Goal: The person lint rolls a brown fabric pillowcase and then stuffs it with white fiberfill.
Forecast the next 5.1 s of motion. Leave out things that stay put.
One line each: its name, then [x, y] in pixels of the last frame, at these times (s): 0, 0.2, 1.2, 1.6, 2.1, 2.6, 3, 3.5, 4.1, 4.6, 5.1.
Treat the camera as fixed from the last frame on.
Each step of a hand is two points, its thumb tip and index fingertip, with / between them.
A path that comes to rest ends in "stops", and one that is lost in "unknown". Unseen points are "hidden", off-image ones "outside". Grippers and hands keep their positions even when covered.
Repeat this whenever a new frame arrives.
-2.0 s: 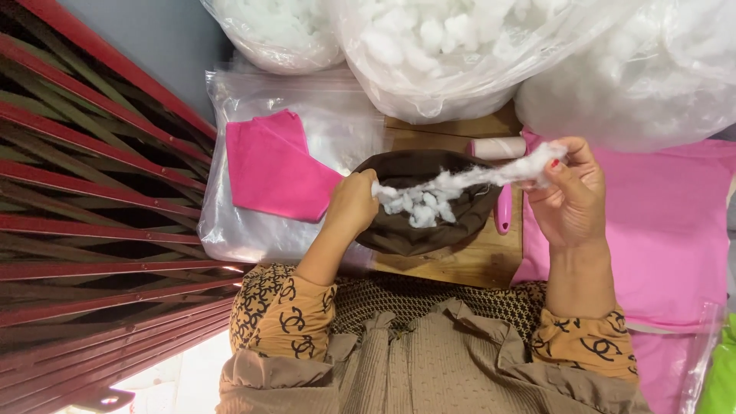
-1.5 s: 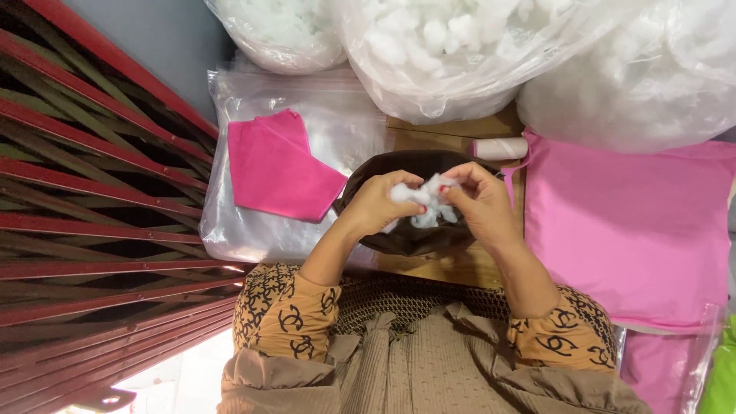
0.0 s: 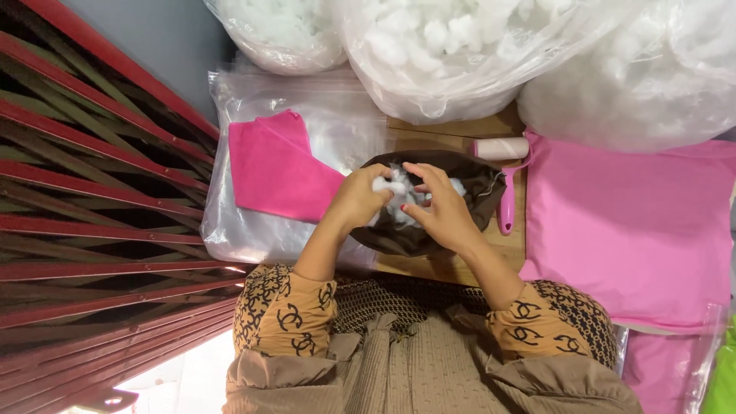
clump of white fiberfill: [392, 186] [390, 190] [384, 186] [395, 186] [397, 191] [411, 187] [397, 187] [361, 163] [419, 182] [434, 183] [413, 186]
left hand: [388, 192]/[391, 172] [388, 198]/[393, 181] [397, 181]/[398, 166] [397, 184]/[400, 169] [413, 187]/[411, 179] [423, 185]/[420, 170] [418, 185]/[412, 171] [382, 170]/[370, 148] [414, 183]/[413, 165] [417, 185]/[411, 174] [413, 194]/[415, 168]
right hand: [408, 205]/[407, 172] [404, 195]/[400, 184] [403, 204]/[404, 201] [416, 183]/[419, 171] [417, 203]/[402, 179] [434, 174]/[438, 164] [419, 186]/[416, 176] [407, 202]/[401, 190] [437, 190]/[432, 173] [455, 183]/[461, 151] [463, 194]/[460, 175]

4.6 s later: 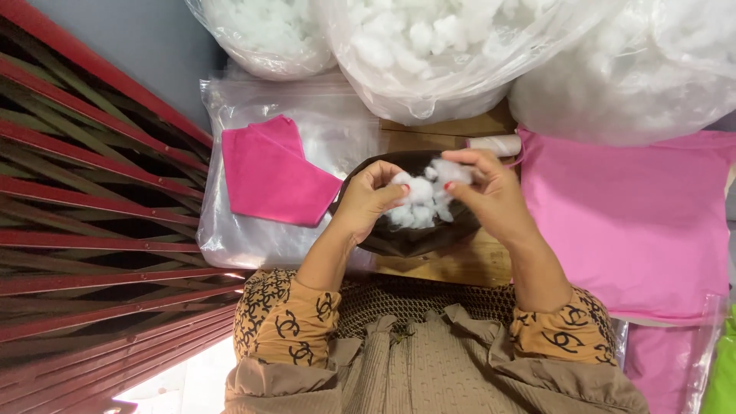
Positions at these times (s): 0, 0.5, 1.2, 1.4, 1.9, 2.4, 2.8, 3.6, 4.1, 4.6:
clump of white fiberfill: [425, 184] [406, 187] [423, 192] [426, 193] [434, 199] [434, 199] [434, 199] hidden hidden hidden
clump of white fiberfill: hidden hidden hidden hidden hidden outside outside [419, 148] [438, 189] [419, 190]
left hand: [409, 186]/[403, 176] [406, 195]/[407, 169] [391, 195]/[402, 180] [405, 210]/[417, 180] [432, 144]/[427, 101] outside outside [420, 148]/[419, 152] [438, 181]/[433, 178] [420, 186]/[413, 185]
right hand: [446, 183]/[450, 151] [455, 193]/[451, 175] [448, 190]/[444, 181] [434, 213]/[428, 190] [452, 151]/[451, 110] [487, 3]/outside outside [413, 202]/[404, 189] [472, 188]/[474, 163] [507, 177]/[510, 161]

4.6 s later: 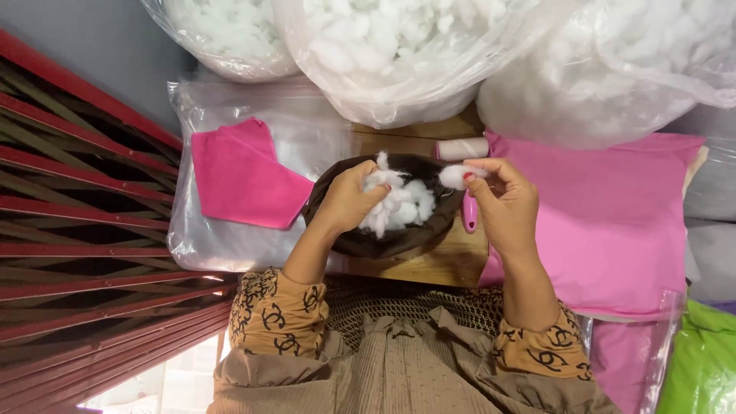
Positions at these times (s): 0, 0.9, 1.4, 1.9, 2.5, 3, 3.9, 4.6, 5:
clump of white fiberfill: [384, 193] [392, 197] [363, 188] [382, 203] [381, 194] [359, 178] [373, 186] [368, 178] [378, 187]
left hand: [386, 189]/[380, 188] [388, 205]/[390, 182] [371, 186]/[364, 164] [396, 216]/[392, 175] [387, 204]/[385, 178] [360, 181]/[351, 169] [379, 193]/[373, 174] [374, 191]/[366, 167] [372, 195]/[372, 168]
right hand: [467, 180]/[469, 165] [421, 189]/[421, 165] [443, 177]/[452, 157] [398, 192]/[397, 179] [445, 168]/[451, 147] [401, 200]/[399, 173] [403, 197]/[400, 185] [394, 196]/[392, 181] [414, 189]/[418, 166]

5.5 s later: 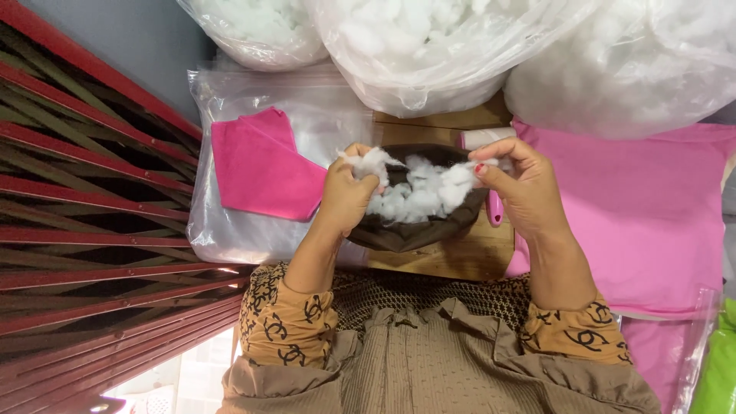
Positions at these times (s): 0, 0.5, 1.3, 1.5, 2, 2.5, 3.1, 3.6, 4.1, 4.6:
clump of white fiberfill: [374, 168] [395, 181] [376, 180] [381, 183] [400, 177] [409, 185] [400, 176] [399, 188] stops
left hand: [375, 181]/[378, 166] [417, 198]/[412, 174] [383, 193]/[379, 169] [386, 204]/[390, 167] [394, 196]/[399, 157] [389, 196]/[398, 157] [393, 186]/[395, 161] [370, 193]/[374, 169] [390, 211]/[386, 182] [352, 220]/[352, 204]
right hand: [467, 170]/[472, 156] [428, 188]/[437, 180] [427, 199]/[419, 174] [412, 200]/[412, 160] [465, 158]/[469, 145] [422, 191]/[419, 180] [403, 177]/[402, 166] [421, 188]/[421, 161] [421, 207]/[412, 180] [419, 224]/[403, 192]

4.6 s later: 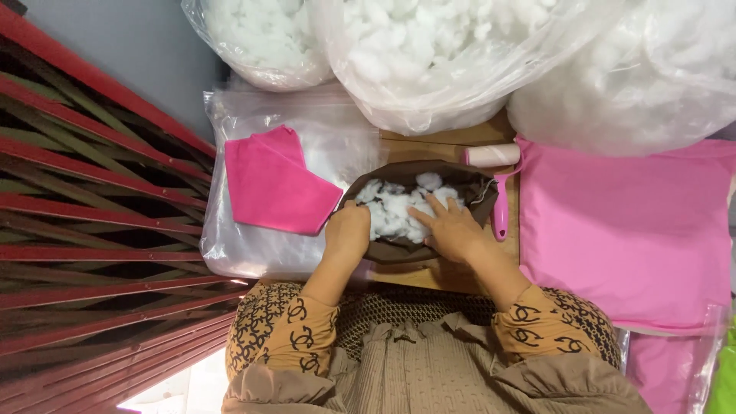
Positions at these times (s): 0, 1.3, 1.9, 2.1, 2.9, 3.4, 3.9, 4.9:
clump of white fiberfill: hidden hidden hidden hidden [462, 6] [457, 5] [460, 143] [413, 179]
left hand: [361, 232]/[361, 216] [427, 138]/[432, 103] [417, 59]/[428, 30] [415, 41]/[422, 34] [419, 23]/outside [417, 8]/[408, 0] [417, 157]/[421, 153] [424, 185]/[412, 177]
right hand: [426, 237]/[411, 205] [439, 149]/[425, 84] [466, 51]/[462, 38] [459, 45]/[464, 37] [506, 18]/outside outside [507, 140]/[513, 116] [471, 176]/[469, 163]

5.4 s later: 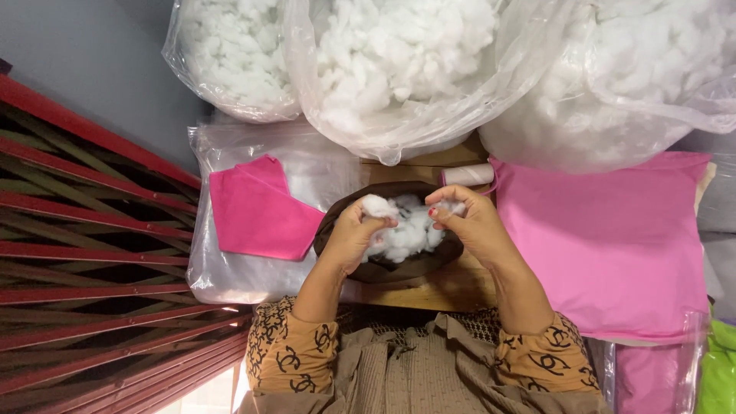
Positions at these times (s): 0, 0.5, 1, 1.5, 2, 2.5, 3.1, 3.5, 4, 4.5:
clump of white fiberfill: [385, 210] [405, 208] [416, 201] [390, 217] [388, 228] [388, 228] hidden hidden hidden hidden
left hand: [395, 222]/[387, 211] [396, 226]/[399, 221] [377, 207]/[381, 198] [384, 222]/[390, 196] [384, 242]/[388, 218] [365, 258]/[364, 238] [384, 229]/[386, 202] [387, 230]/[385, 200] [364, 79]/[378, 74] outside/[353, 13]
right hand: [426, 215]/[426, 200] [409, 218]/[406, 207] [424, 215]/[425, 193] [403, 226]/[394, 210] [409, 241]/[406, 218] [398, 257]/[382, 234] [403, 235]/[397, 208] [402, 234]/[392, 202] [426, 69]/[417, 55] [452, 3]/outside

